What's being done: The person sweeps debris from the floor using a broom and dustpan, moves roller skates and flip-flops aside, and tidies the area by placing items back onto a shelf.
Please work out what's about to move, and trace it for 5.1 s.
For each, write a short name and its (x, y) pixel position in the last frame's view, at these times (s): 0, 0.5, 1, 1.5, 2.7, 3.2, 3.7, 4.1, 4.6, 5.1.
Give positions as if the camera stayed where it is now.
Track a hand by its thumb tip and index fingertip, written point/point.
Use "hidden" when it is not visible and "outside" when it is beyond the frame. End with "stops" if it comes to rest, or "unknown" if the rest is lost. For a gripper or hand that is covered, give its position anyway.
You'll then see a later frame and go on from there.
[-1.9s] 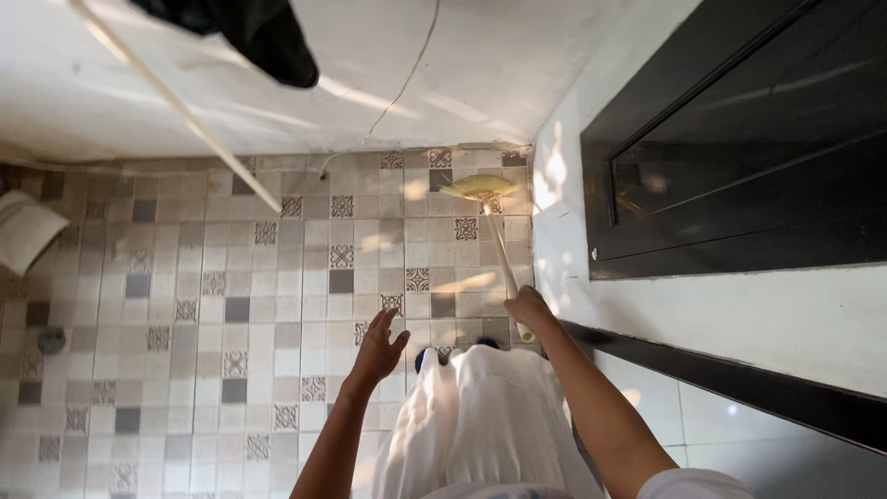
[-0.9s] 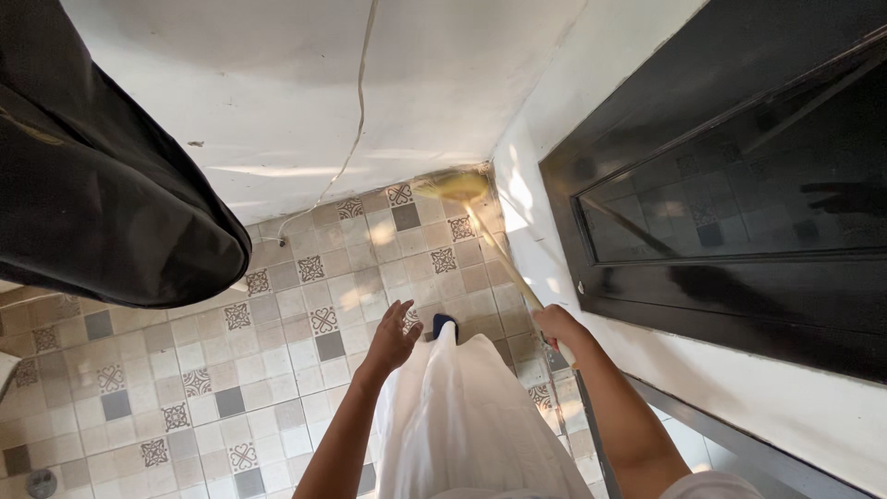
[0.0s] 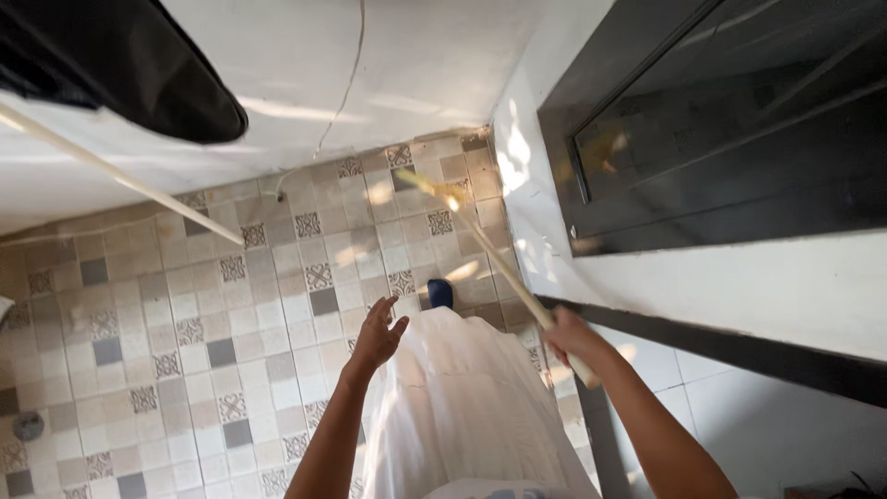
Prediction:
yellow broom with pale handle: (488, 252) (501, 274) (541, 296) (522, 410) outside (594, 455) (520, 473) (519, 359) (527, 268) (413, 259)
left hand: (408, 319)/(396, 296) (432, 377)/(417, 355) (501, 430)/(480, 413) (503, 484)/(478, 469) outside outside outside (495, 494)/(468, 483) (471, 403)/(447, 389) (395, 333)/(376, 317)
right hand: (541, 331)/(548, 327) (544, 343)/(546, 331) (588, 351)/(585, 339) (611, 433)/(604, 423) outside outside/(652, 494) (598, 490)/(585, 478) (560, 398)/(559, 391) (567, 316)/(563, 308) (478, 290)/(475, 289)

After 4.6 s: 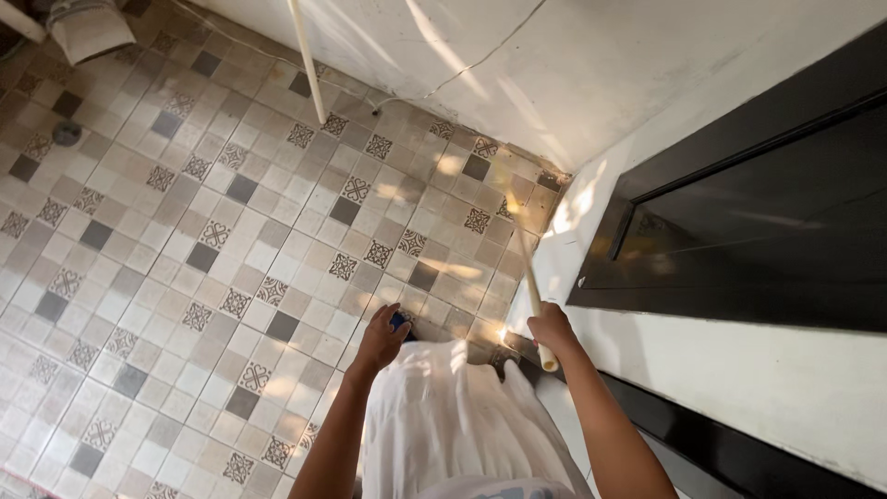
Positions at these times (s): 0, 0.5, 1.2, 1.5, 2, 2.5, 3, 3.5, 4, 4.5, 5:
yellow broom with pale handle: (527, 263) (449, 188) (493, 126) (410, 94) (456, 111) (388, 83) (350, 148) (393, 146) (260, 217) (343, 293) (251, 255)
left hand: (407, 325)/(397, 304) (393, 230)/(388, 211) (382, 183)/(372, 172) (384, 184)/(370, 177) (377, 189)/(361, 184) (368, 217)/(351, 215) (365, 236)/(347, 237) (342, 264)/(325, 264) (319, 314)/(302, 319) (337, 304)/(327, 321) (393, 313)/(391, 332)
right hand: (530, 321)/(531, 316) (479, 245)/(476, 246) (476, 158)/(482, 161) (435, 133)/(437, 136) (467, 148)/(472, 151) (443, 108)/(444, 108) (398, 161)/(402, 160) (435, 183)/(440, 180) (327, 218)/(327, 221) (353, 234)/(359, 233) (300, 217)/(302, 211)

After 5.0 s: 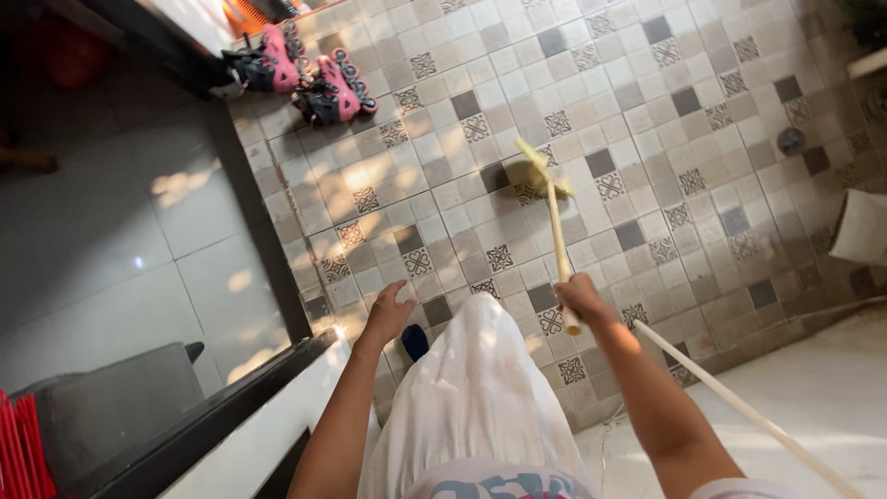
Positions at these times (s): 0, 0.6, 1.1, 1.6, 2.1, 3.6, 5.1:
yellow broom with pale handle: (556, 229) (305, 259) (448, 156) (288, 217) (435, 50) outside outside
pink and black roller skate: (334, 91) (334, 91) (334, 91) (334, 91) (334, 91) (334, 91) (288, 40)
thin whitish strip of litter: hidden hidden hidden hidden (289, 117) (269, 102) hidden
left hand: (413, 300)/(402, 282) (349, 264)/(341, 250) (304, 197)/(304, 188) (278, 175)/(281, 174) (270, 139)/(271, 141) (275, 100)/(273, 100) (244, 39)/(234, 52)
right hand: (554, 290)/(557, 296) (378, 280)/(379, 287) (438, 219)/(445, 222) (333, 228)/(332, 235) (435, 106)/(440, 111) (334, 41)/(340, 40) (321, 45)/(324, 45)

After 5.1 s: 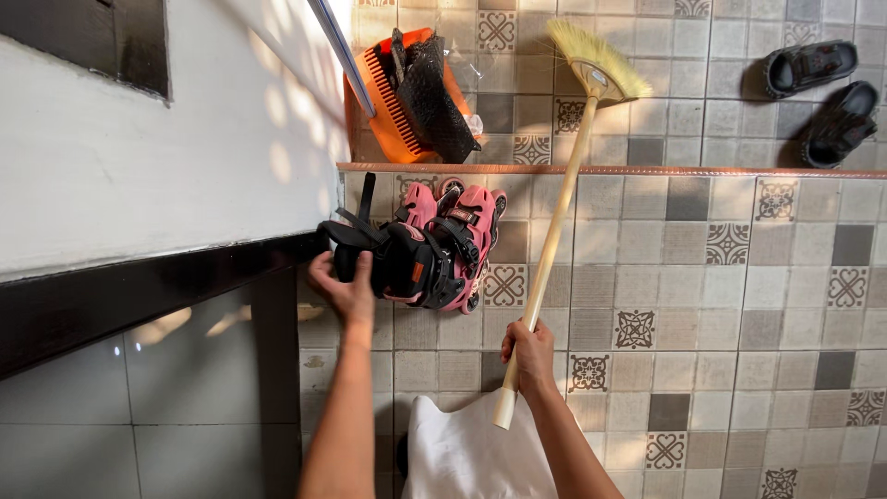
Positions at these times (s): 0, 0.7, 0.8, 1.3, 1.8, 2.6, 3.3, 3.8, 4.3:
yellow broom with pale handle: (560, 215) (564, 222) (578, 227) (646, 323) outside outside outside outside outside
pink and black roller skate: (446, 256) (461, 243) (475, 250) (488, 426) outside outside outside outside outside
pink and black roller skate: (388, 236) (392, 231) (402, 238) (385, 382) outside outside outside outside outside
left hand: (373, 258)/(341, 257) (431, 275)/(411, 269) (444, 282)/(425, 279) (450, 450)/(431, 437) outside outside outside outside outside
right hand: (513, 326)/(517, 328) (519, 339)/(521, 340) (530, 351)/(531, 353) (607, 494)/(611, 498) outside outside outside outside outside

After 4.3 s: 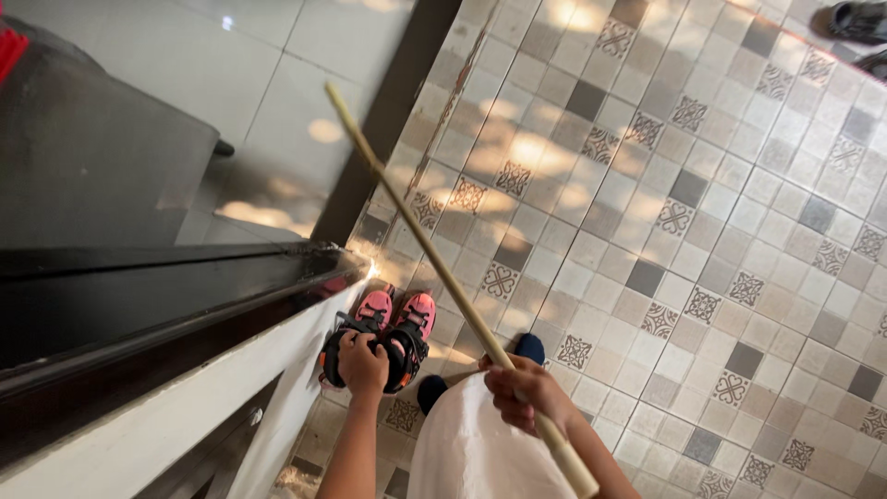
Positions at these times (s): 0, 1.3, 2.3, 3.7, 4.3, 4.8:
yellow broom with pale handle: (437, 263) (481, 94) outside outside outside outside
left hand: (380, 346)/(371, 337) (472, 120)/(469, 101) outside outside outside outside
right hand: (499, 369)/(490, 369) (518, 139)/(523, 149) outside outside outside outside

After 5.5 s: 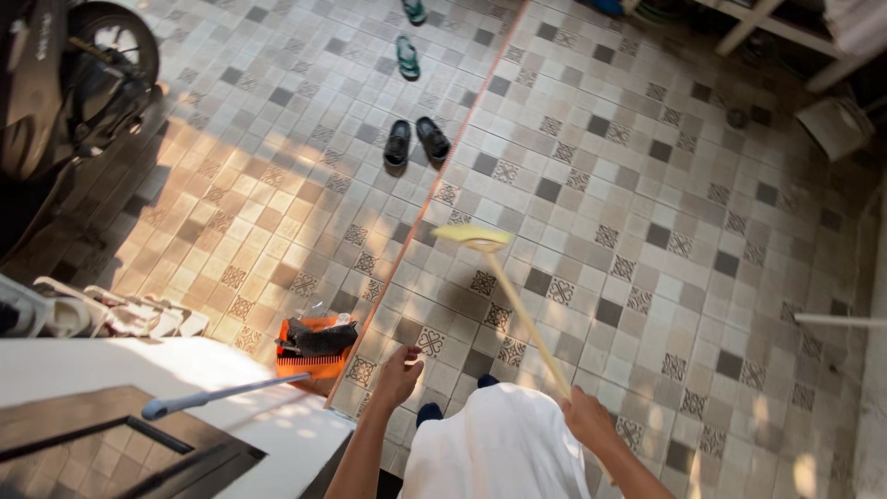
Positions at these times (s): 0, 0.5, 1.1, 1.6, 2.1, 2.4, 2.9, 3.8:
yellow broom with pale handle: (516, 302) (531, 402) (606, 357) (621, 375) (780, 430) (828, 469) (781, 309) outside
left hand: (422, 363)/(418, 351) (428, 380)/(427, 367) (494, 360)/(494, 348) (599, 368)/(594, 357) (672, 385)/(667, 375) (691, 370)/(685, 360) (756, 314)/(750, 306) outside/(874, 276)
right hand: (561, 398)/(572, 398) (509, 412)/(516, 415) (591, 450)/(598, 448) (605, 413)/(611, 416) outside (756, 476)/(752, 481) (775, 376)/(771, 376) outside

